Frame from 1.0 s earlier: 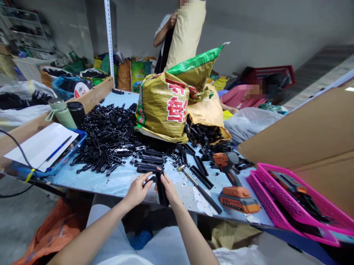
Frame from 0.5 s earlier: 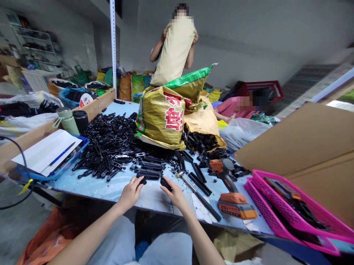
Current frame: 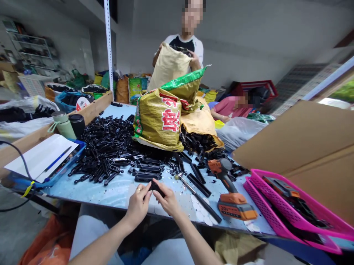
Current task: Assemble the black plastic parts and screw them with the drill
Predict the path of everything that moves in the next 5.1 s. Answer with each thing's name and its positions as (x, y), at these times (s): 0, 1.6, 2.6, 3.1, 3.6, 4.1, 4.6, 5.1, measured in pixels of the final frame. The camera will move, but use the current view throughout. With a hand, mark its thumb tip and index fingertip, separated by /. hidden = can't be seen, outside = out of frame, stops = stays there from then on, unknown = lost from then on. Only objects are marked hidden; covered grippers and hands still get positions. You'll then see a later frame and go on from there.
black plastic link arm: (147, 189) (141, 188) (135, 192) (134, 192) (134, 192) (133, 193) (144, 199) (144, 199)
black plastic channel bar: (157, 188) (153, 200) (150, 195) (149, 193) (148, 192) (148, 194) (154, 194) (152, 192)
black plastic notched bracket: hidden hidden (173, 198) (170, 194) (170, 191) (169, 192) (176, 194) (169, 198)
left hand: (149, 191)/(152, 182) (152, 202)/(158, 196) (152, 197)/(156, 193) (157, 208)/(154, 190) (156, 205)/(154, 190) (158, 206)/(154, 194) (177, 172)/(178, 174) (156, 177)/(158, 177)

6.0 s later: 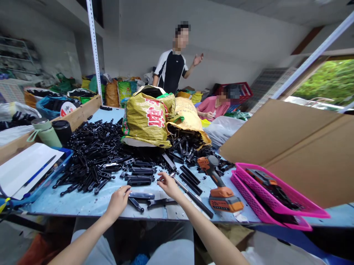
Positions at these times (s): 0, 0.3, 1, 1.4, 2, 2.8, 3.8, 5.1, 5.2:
black plastic channel bar: (142, 196) (141, 197) (139, 196) (141, 197) (145, 199) (146, 197) hidden (137, 190) (137, 190)
left hand: (129, 190)/(132, 188) (129, 190)/(131, 188) (128, 189)/(130, 187) (129, 195)/(132, 191) (145, 204)/(147, 192) (148, 203)/(144, 194) (153, 247)/(161, 237) (115, 155)/(113, 155) (116, 155)/(113, 155)
right hand: (159, 182)/(156, 177) (158, 184)/(156, 182) (155, 195)/(152, 196) (155, 199)/(151, 196) (158, 206)/(152, 195) (158, 207)/(165, 201) (156, 225)/(148, 213) (159, 152)/(161, 152) (160, 153)/(161, 152)

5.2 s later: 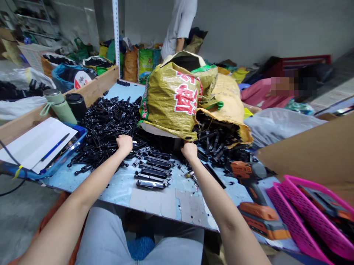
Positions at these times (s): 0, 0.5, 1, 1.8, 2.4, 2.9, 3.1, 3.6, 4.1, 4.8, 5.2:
black plastic link arm: hidden (132, 147) (143, 183) (150, 195) (140, 198) hidden hidden hidden (132, 194) stops
black plastic channel bar: hidden (187, 181) (174, 206) (166, 199) (156, 202) (161, 203) (159, 200) (150, 200) (154, 197) (154, 201) (152, 199)
black plastic notched bracket: hidden hidden hidden hidden hidden hidden (223, 148) (177, 191) (176, 195) (161, 210) (162, 205)
left hand: (130, 141)/(127, 140) (134, 149)/(135, 152) (150, 191)/(145, 187) (155, 198)/(158, 185) (144, 201)/(139, 185) (158, 203)/(162, 197) (158, 203)/(162, 191) (171, 199)/(174, 202) (156, 201)/(157, 193) (160, 219)/(157, 195) (159, 215)/(157, 198)
right hand: (182, 146)/(183, 144) (184, 175)/(186, 161) (175, 214)/(172, 199) (160, 202)/(158, 183) (189, 163)/(189, 156) (208, 151)/(212, 150) (220, 146)/(224, 145) (176, 194)/(177, 188) (179, 206)/(182, 202) (164, 218)/(166, 211) (163, 216)/(167, 209)

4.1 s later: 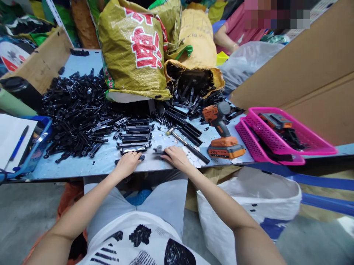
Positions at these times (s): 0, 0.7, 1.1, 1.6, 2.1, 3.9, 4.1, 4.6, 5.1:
black plastic link arm: (118, 162) (116, 163) (115, 162) (132, 172) stops
black plastic notched bracket: (160, 152) (147, 166) (146, 163) (161, 164) stops
left hand: (140, 160)/(141, 154) (144, 171)/(139, 155) (143, 169)/(140, 158) (160, 131)/(163, 131) (126, 119)/(127, 116) outside (2, 85)/outside (103, 106)/(103, 104) (115, 120)/(116, 118)
right hand: (161, 158)/(164, 155) (146, 169)/(150, 165) (145, 168)/(149, 162) (165, 151)/(164, 147) (163, 123)/(164, 120) (135, 137)/(135, 132) (133, 141)/(133, 137) (150, 140)/(149, 138) (162, 123)/(161, 120)

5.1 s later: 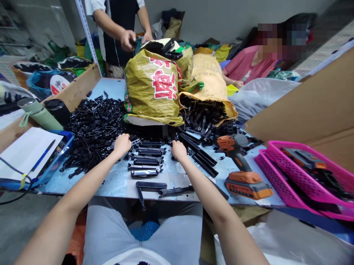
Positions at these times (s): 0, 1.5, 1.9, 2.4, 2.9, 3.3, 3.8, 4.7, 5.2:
black plastic notched bracket: (176, 191) (176, 191) (176, 191) (176, 191) (176, 191) (176, 191) (176, 191) (176, 191) (167, 197)
left hand: (129, 141)/(130, 138) (111, 116)/(110, 114) (167, 147)/(169, 145) (157, 156)/(153, 160) (136, 176)/(136, 183) (141, 179)/(139, 182) (141, 196)/(137, 202) (143, 196)/(139, 201) (152, 201)/(155, 185)
right hand: (173, 147)/(173, 145) (176, 163)/(175, 161) (181, 167)/(182, 165) (172, 183)/(171, 181) (166, 186)/(165, 190) (168, 187)/(164, 186) (148, 195)/(143, 184) (135, 190)/(131, 183) (169, 200)/(172, 185)

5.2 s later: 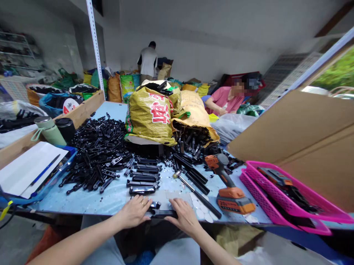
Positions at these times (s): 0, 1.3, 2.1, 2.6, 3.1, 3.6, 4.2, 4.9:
black plastic channel bar: (150, 205) (152, 199) (152, 192) (153, 223) outside (146, 203) hidden hidden
black plastic notched bracket: (165, 214) (168, 208) (169, 202) (172, 229) outside hidden hidden hidden
left hand: (151, 218)/(154, 201) (150, 194)/(143, 198) (150, 188)/(141, 192) (151, 217)/(140, 217) outside/(166, 264) (146, 208)/(149, 194) (156, 190)/(150, 175) (160, 170)/(153, 162)
right hand: (167, 217)/(169, 202) (158, 217)/(155, 197) (155, 206)/(157, 193) (173, 238)/(180, 222) unknown

